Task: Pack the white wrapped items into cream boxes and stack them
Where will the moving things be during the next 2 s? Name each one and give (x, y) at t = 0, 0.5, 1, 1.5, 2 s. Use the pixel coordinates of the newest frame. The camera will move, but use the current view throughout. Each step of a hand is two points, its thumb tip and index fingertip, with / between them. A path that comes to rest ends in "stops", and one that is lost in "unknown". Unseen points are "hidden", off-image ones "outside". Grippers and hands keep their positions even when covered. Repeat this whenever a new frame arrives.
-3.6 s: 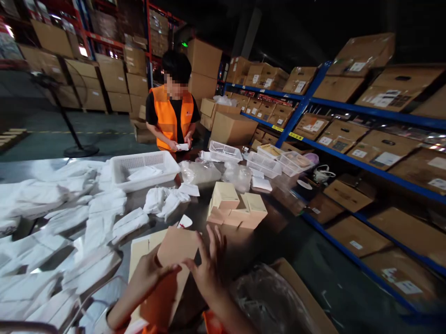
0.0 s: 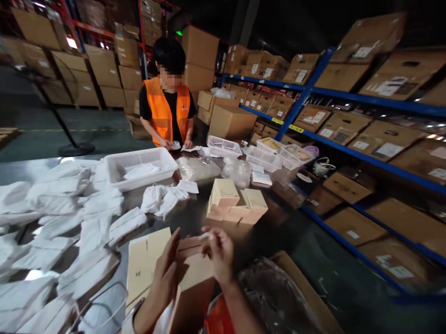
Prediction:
cream cardboard box: (193, 283) (187, 295) (179, 304) stops
left hand: (180, 256)/(177, 229) (176, 274)/(181, 268) (168, 282)/(164, 266) (170, 287)/(181, 276) (172, 281)/(181, 276)
right hand: (212, 233)/(209, 237) (218, 253)/(219, 239) (195, 289)/(196, 243) (189, 286)/(185, 268) (190, 279)/(187, 276)

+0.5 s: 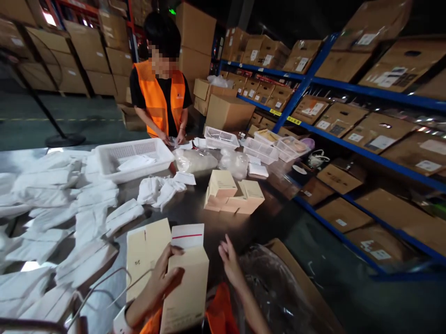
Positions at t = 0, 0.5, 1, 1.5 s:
cream cardboard box: (185, 283) (178, 292) stops
left hand: (174, 264)/(179, 258) (166, 271)/(162, 256) (169, 276)/(180, 265) (170, 270)/(180, 265)
right hand: (216, 243)/(217, 230) (194, 277)/(194, 233) (188, 275)/(183, 258) (188, 268)/(186, 265)

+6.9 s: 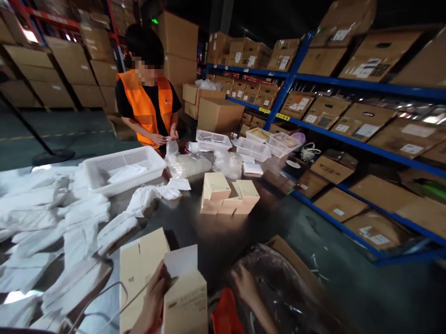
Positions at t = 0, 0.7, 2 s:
cream cardboard box: (185, 299) (179, 316) (177, 320)
left hand: (173, 273)/(174, 257) (168, 310)/(172, 277) (167, 303)/(179, 297)
right hand: (233, 266)/(227, 260) (190, 311)/(185, 283) (191, 307)/(177, 296)

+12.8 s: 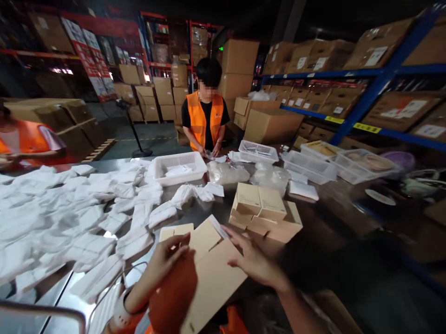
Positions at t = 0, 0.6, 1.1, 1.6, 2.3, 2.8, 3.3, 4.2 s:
cream cardboard box: (199, 278) (207, 268) (214, 278) (223, 284) (231, 300) (224, 280) (225, 287) (210, 295)
left hand: (189, 254)/(192, 238) (198, 251)/(206, 242) (199, 250)/(200, 223) (213, 259)/(213, 232) (230, 268)/(227, 246) (219, 250)/(216, 228) (221, 252)/(222, 254) (205, 264)/(210, 262)
right hand: (227, 252)/(219, 227) (215, 253)/(225, 220) (224, 229)/(220, 215) (218, 233)/(209, 231) (228, 245)/(224, 247) (291, 263)/(279, 261) (262, 256)/(264, 243) (215, 270)/(212, 258)

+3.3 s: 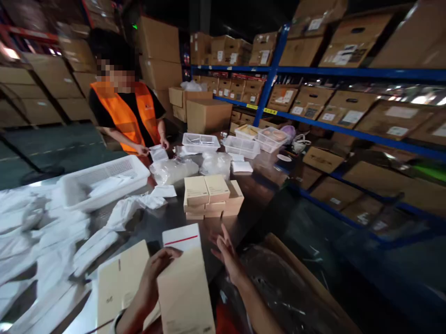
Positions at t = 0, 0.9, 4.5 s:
cream cardboard box: (185, 289) (165, 313) (180, 284)
left hand: (174, 258)/(176, 258) (154, 283)/(162, 275) (170, 282)/(162, 247)
right hand: (215, 238)/(216, 225) (167, 282)/(162, 272) (159, 246)/(152, 253)

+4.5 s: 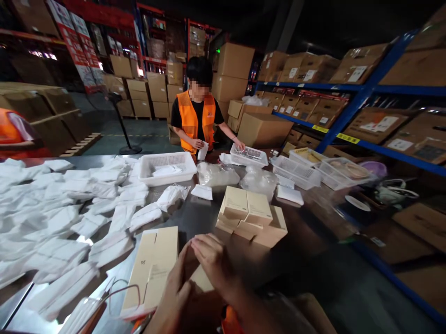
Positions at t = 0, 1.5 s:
cream cardboard box: (202, 289) (195, 321)
left hand: (193, 281)/(194, 244) (182, 288)/(189, 278)

